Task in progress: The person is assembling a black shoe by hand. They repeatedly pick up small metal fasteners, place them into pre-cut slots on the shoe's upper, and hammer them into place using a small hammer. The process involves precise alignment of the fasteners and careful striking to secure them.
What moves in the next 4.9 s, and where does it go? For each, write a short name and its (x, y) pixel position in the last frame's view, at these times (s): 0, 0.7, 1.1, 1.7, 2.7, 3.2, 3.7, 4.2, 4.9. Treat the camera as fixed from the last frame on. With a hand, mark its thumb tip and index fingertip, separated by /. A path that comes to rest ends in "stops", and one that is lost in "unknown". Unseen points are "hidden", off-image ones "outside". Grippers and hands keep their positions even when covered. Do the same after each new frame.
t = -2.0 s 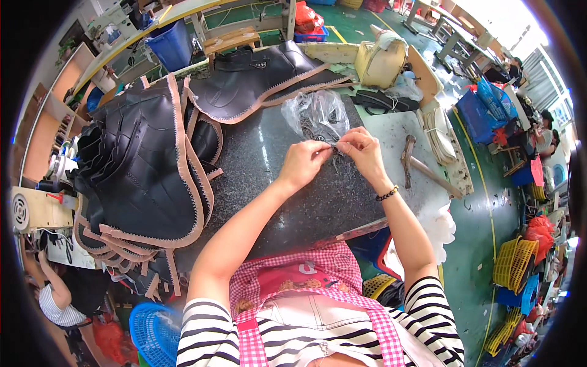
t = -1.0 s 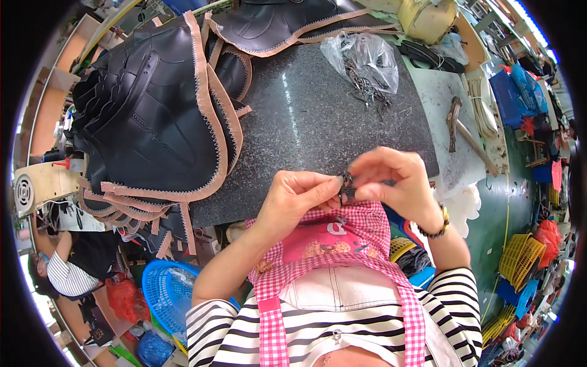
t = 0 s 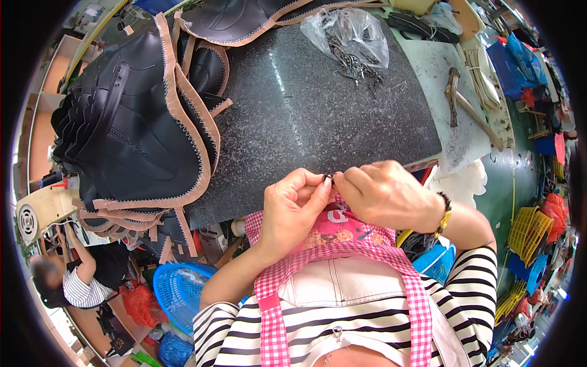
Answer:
black leather shoe upper with tan trim: (139, 128) (139, 128) (139, 128) (139, 128) (130, 122) (277, 182) (311, 175) (315, 169) (318, 173)
small dark metal buckle fastener: (329, 179) (331, 168) (331, 166) (333, 172) (358, 122) (339, 152) (319, 181) (300, 208) (302, 218)
left hand: (326, 184)/(329, 184) (325, 177)/(326, 174) (326, 175)/(327, 170) (322, 172)/(324, 164) (108, 92)/(97, 89) (220, 155)/(215, 149) (286, 211)/(282, 199) (286, 217)/(281, 193) (302, 229)/(299, 215)
right hand: (354, 197)/(353, 183) (341, 174)/(347, 153) (341, 168)/(344, 155) (339, 166)/(336, 160) (360, 96)/(350, 115) (330, 187)/(331, 172) (317, 201)/(311, 197) (318, 209)/(309, 203) (322, 215)/(308, 211)

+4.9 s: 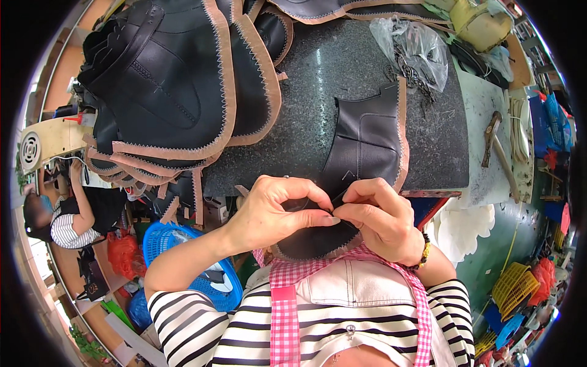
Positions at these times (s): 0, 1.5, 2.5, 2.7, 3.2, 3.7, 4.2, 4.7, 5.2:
black leather shoe upper with tan trim: (353, 172) (350, 177) (356, 188) (356, 187) (357, 190) (356, 193) (356, 196) stops
small dark metal buckle fastener: (332, 214) (338, 219) (338, 235) (339, 237) (344, 236) (346, 236) (347, 240) (346, 244) (349, 249)
left hand: (329, 224)/(331, 210) (334, 221)/(329, 211) (333, 241)/(339, 224) (334, 243)/(341, 228) (329, 248)/(337, 238) (333, 251)/(337, 243) (338, 255)/(333, 248) (332, 256)/(330, 250) (331, 260)/(323, 258)
right hand: (351, 215)/(341, 208) (347, 214)/(352, 203) (344, 231)/(352, 225) (348, 233)/(354, 226) (352, 240)/(354, 231) (348, 245)/(353, 236) (349, 248)/(354, 239) (351, 251)/(355, 242) (360, 246)/(359, 246)

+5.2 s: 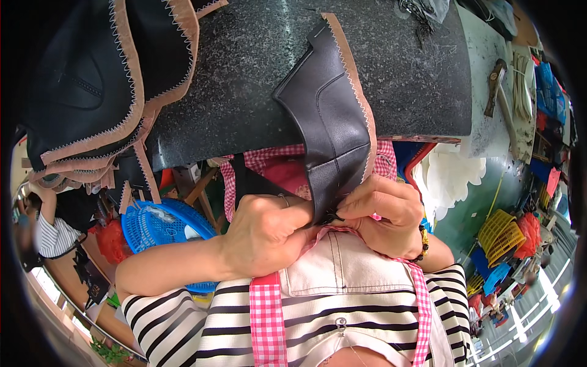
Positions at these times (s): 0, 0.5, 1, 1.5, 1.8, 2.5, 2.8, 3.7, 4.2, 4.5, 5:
black leather shoe upper with tan trim: (335, 147) (334, 155) (354, 187) (336, 79) (330, 79) (321, 81) (325, 75) (328, 75) (332, 78) (324, 77) (325, 71)
small wooden-handled hammer: (504, 106) (504, 106) (504, 106) (504, 106) (504, 106) (511, 117) (420, 149) (377, 164) (379, 164) (383, 149) (367, 162)
left hand: (311, 229)/(302, 227) (307, 232)/(317, 224) (320, 219)/(340, 207) (312, 110)/(322, 84) (311, 115)/(325, 86) (302, 127)/(320, 91) (301, 124)/(325, 91) (314, 122)/(333, 89) (317, 125)/(333, 94) (319, 121)/(326, 97) (311, 123)/(325, 94)
right hand: (346, 209)/(345, 212) (343, 218)/(345, 208) (396, 219)/(413, 216) (355, 90)/(367, 93) (348, 92)/(366, 97) (501, 105)/(505, 89) (407, 143)/(410, 126) (361, 164)/(373, 157) (357, 169)/(382, 157) (356, 154)/(385, 146) (354, 156)/(367, 155)

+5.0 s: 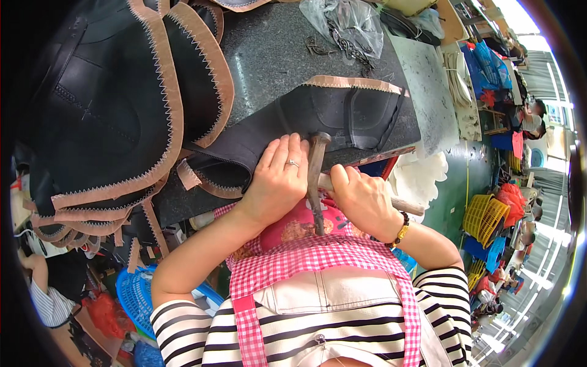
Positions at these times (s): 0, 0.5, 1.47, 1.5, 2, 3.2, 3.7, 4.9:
black leather shoe upper with tan trim: (298, 121) (299, 119) (297, 123) (296, 123) (297, 127) (314, 145) (303, 155) (307, 167)
small wooden-handled hammer: (344, 187) (378, 172) (367, 165) (367, 165) (368, 147) (489, 101) (363, 146) (442, 115)
small dark metal buckle fastener: hidden hidden hidden hidden hidden (302, 130) (292, 142) (311, 167)
left hand: (294, 166)/(301, 140) (297, 164)/(304, 140) (295, 167)/(300, 142) (295, 166)/(300, 142) (298, 171)/(300, 152) (279, 121)/(272, 113) (281, 156)/(281, 141) (304, 181)/(303, 160)
right hand: (332, 186)/(343, 181) (350, 166)/(347, 150) (350, 170)/(352, 153) (349, 169)/(351, 152) (358, 154)/(356, 139) (471, 78)/(463, 65) (341, 146)/(347, 138) (384, 144)/(391, 116)

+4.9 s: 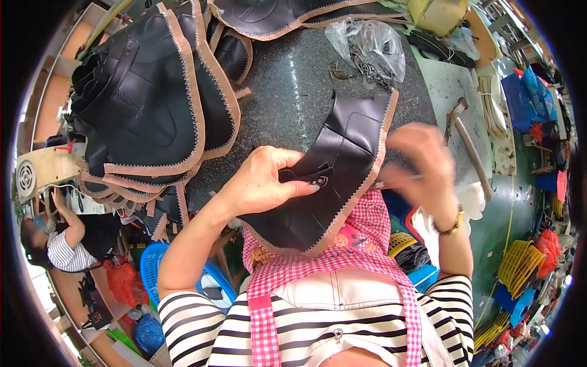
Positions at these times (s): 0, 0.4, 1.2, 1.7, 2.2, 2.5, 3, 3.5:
black leather shoe upper with tan trim: (326, 183) (328, 193) (332, 186) (304, 23) (288, 17) stops
small dark metal buckle fastener: (319, 182) (328, 207) (325, 206) outside hidden hidden hidden hidden
small dark metal buckle fastener: hidden hidden hidden hidden (389, 105) (370, 105) (344, 138) (340, 134)
left hand: (310, 192)/(314, 174) (324, 223)/(300, 202) (326, 219)/(314, 200) outside (375, 56)/(359, 40) (366, 99)/(366, 98) (342, 131)/(343, 129) (332, 128)/(333, 128)
right hand: (394, 168)/(398, 140) (335, 212)/(337, 196) (358, 202)/(313, 146) (420, 86)/(421, 72) (391, 110)/(392, 103) (375, 112)/(378, 101) (355, 146)/(360, 144) (349, 142)/(352, 129)

